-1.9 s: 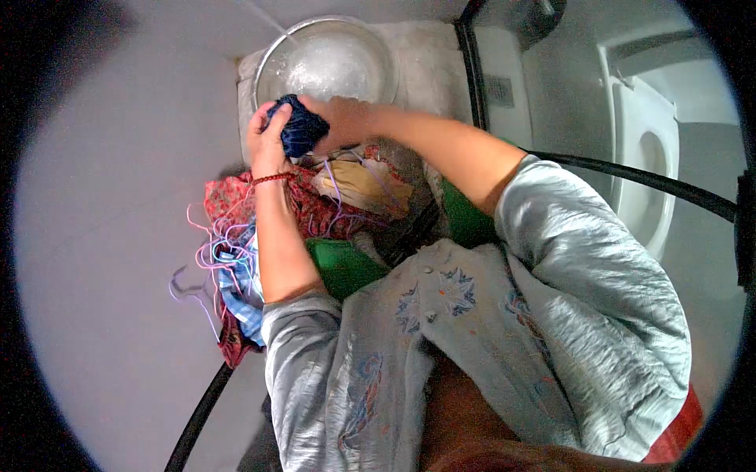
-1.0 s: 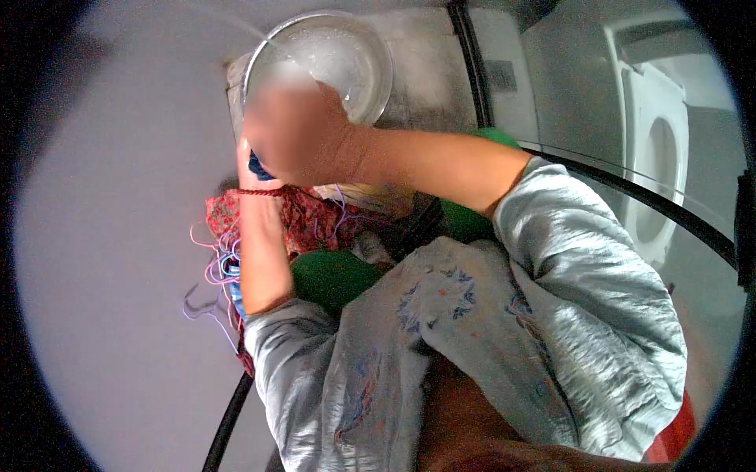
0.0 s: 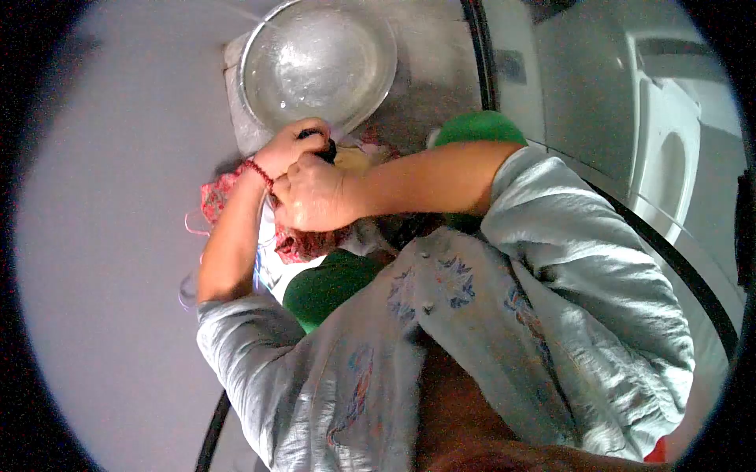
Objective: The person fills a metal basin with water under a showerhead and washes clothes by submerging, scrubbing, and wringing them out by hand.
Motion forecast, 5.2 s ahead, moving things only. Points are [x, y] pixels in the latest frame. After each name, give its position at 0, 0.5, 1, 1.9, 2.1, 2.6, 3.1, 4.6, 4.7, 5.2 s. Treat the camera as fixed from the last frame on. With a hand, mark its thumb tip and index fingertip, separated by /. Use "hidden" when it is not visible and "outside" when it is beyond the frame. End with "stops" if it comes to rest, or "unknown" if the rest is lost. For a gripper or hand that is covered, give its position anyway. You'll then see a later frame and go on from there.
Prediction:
dark blue garment: [319, 145] [281, 224] [309, 372] outside hidden hidden hidden hidden hidden hidden
red floral garment: [305, 242] [305, 242] [305, 242] [305, 242] [305, 242] [305, 242] [282, 219] [278, 245] [272, 258] [295, 211]
purple plastic hanger: [343, 210] [343, 210] [343, 210] [343, 210] [343, 210] [343, 210] [343, 210] [316, 222] [303, 232] [239, 284]
yellow garment on purple hanger: [352, 157] [352, 157] [352, 157] [352, 157] [352, 157] [352, 157] [356, 181] [387, 192] stops
left hand: [324, 141]/[326, 141] [285, 272]/[215, 232] [308, 387]/[265, 399] outside outside [274, 447]/[267, 445] [302, 225]/[301, 218] [278, 267]/[279, 271] [253, 273]/[255, 277] [255, 276]/[248, 268]
right hand: [299, 220]/[302, 207] [268, 161]/[268, 178] [297, 380]/[289, 331] outside outside [263, 446]/[252, 442] [321, 186]/[315, 176] [311, 218]/[304, 206] [311, 224]/[302, 210] [342, 228]/[335, 210]

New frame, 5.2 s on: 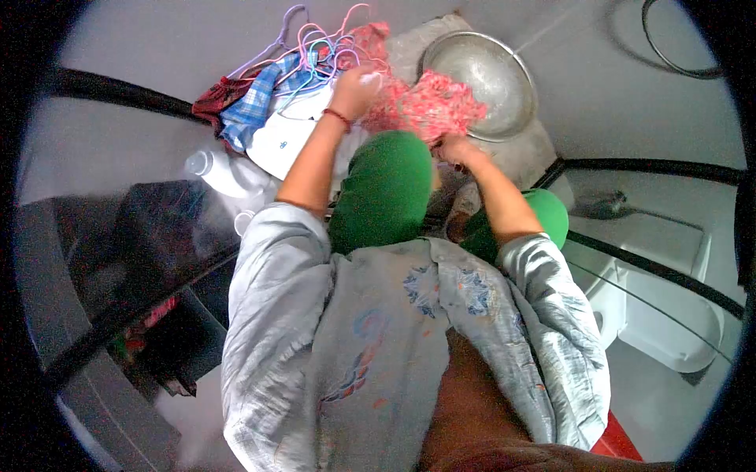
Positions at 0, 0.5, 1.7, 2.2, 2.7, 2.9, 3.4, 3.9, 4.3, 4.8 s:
red floral garment: [428, 106] [409, 108] [437, 138] stops
white T-shirt: [289, 132] [323, 137] [295, 89] [282, 88] [273, 50] [310, 63] [307, 97] [315, 110] [310, 116] [307, 89]
purple plastic hanger: [352, 66] [332, 104] [206, 28] [222, 19] [237, 12] [242, 10] [323, 31] [341, 72] [349, 91] [519, 83]
turquoise plastic hanger: [312, 65] [309, 78] hidden hidden hidden hidden outside outside [310, 11] outside
left hand: [381, 80]/[376, 72] [301, 108]/[290, 103] unknown
right hand: [428, 150]/[430, 139] [401, 119]/[408, 101] [447, 82]/[441, 67] [408, 9]/[401, 5] outside [400, 43]/[418, 38] [324, 72]/[357, 10] [435, 32]/[465, 16] [432, 30]/[429, 21] [611, 17]/outside

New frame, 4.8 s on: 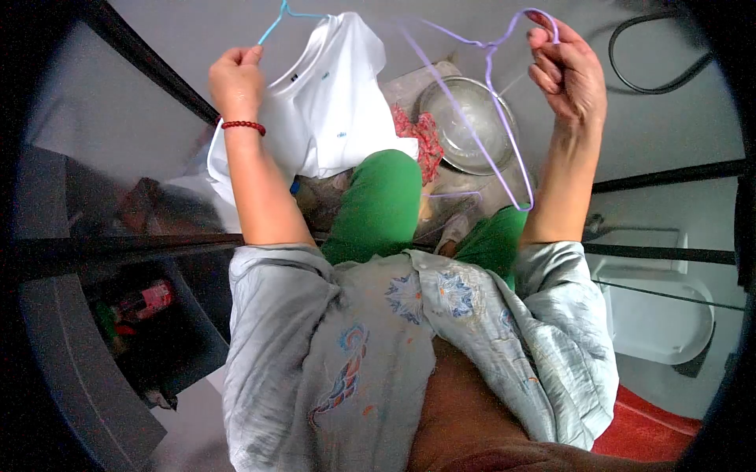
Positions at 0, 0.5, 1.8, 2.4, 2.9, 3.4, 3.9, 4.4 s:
white T-shirt: [325, 112] [321, 83] [368, 115] [359, 125] [335, 21] [335, 29] [406, 8] [500, 30]
purple plastic hanger: [482, 97] [400, 140] hidden hidden hidden hidden hidden hidden
turquoise plastic hanger: [283, 14] hidden [412, 41] [442, 49] [394, 68] hidden hidden hidden
left hand: [260, 46]/[251, 56] outside [314, 58]/[319, 48] [272, 78]/[278, 78] unknown
right hand: [546, 44]/[529, 13] [400, 114]/[395, 95] [416, 29]/[406, 40] [565, 34]/[552, 32] [388, 83]/[394, 87] [330, 96]/[332, 104] [363, 75]/[353, 83] [500, 26]/[476, 19]

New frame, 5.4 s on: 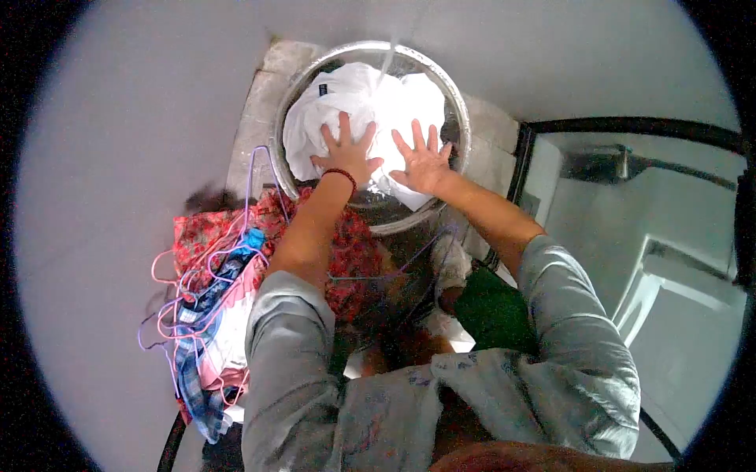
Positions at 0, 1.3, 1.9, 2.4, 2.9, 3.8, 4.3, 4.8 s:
white T-shirt: [366, 118] [388, 178] [388, 178] [388, 178] [388, 178] [408, 151] [403, 164] [375, 148]
left hand: [375, 161]/[370, 126] [444, 59]/[432, 23] unknown
right hand: [394, 174]/[396, 133] [436, 58]/[430, 64] unknown

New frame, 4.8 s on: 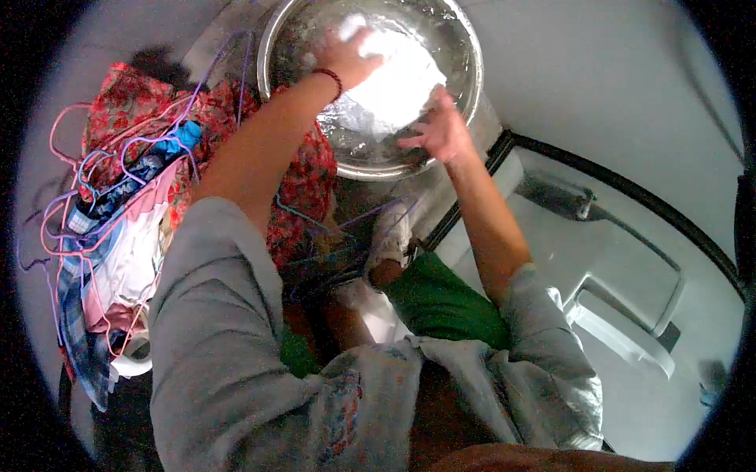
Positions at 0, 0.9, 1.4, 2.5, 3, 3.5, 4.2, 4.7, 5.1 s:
white T-shirt: [392, 80] [412, 79] [403, 95] [385, 76] [378, 111] [398, 83] [377, 79] [375, 92] [381, 75]
left hand: [378, 59]/[362, 32] [380, 62]/[365, 54] [425, 78]/[410, 72] [351, 96]/[381, 66] [373, 60]/[371, 35] outside [342, 92]/[355, 54] [350, 93]/[344, 80] outside
right hand: [448, 89]/[443, 92] [459, 98]/[447, 86] [453, 81]/[418, 82] [397, 117]/[411, 77] [417, 110]/[416, 95] [524, 83]/[533, 62] [408, 113]/[419, 82] [421, 92]/[429, 90] [494, 66]/[493, 64]

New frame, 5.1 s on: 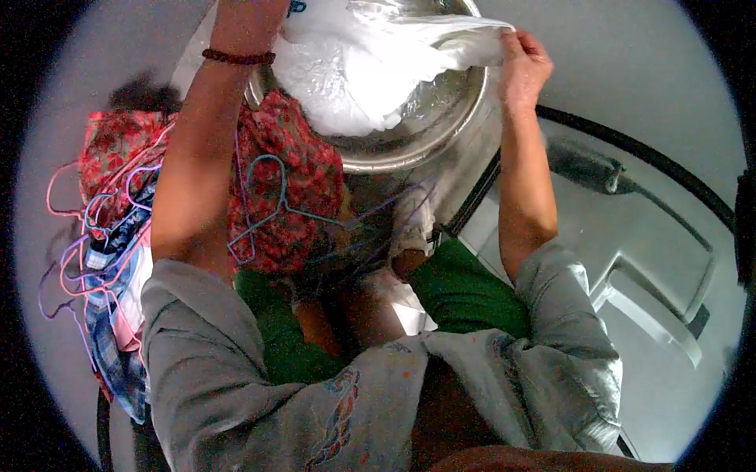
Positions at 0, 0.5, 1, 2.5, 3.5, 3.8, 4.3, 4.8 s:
white T-shirt: [360, 65] [375, 76] [511, 69] [399, 66] [580, 444] [447, 196] [552, 299] [582, 287]
left hand: outside outside [367, 71]/[357, 33] outside unknown
right hand: [496, 33]/[495, 32] [413, 58]/[416, 33] [687, 126]/[678, 83] [470, 76]/[470, 67] [603, 185]/[595, 142] [436, 226]/[414, 168] [690, 261]/[688, 197] [680, 308]/[689, 277]

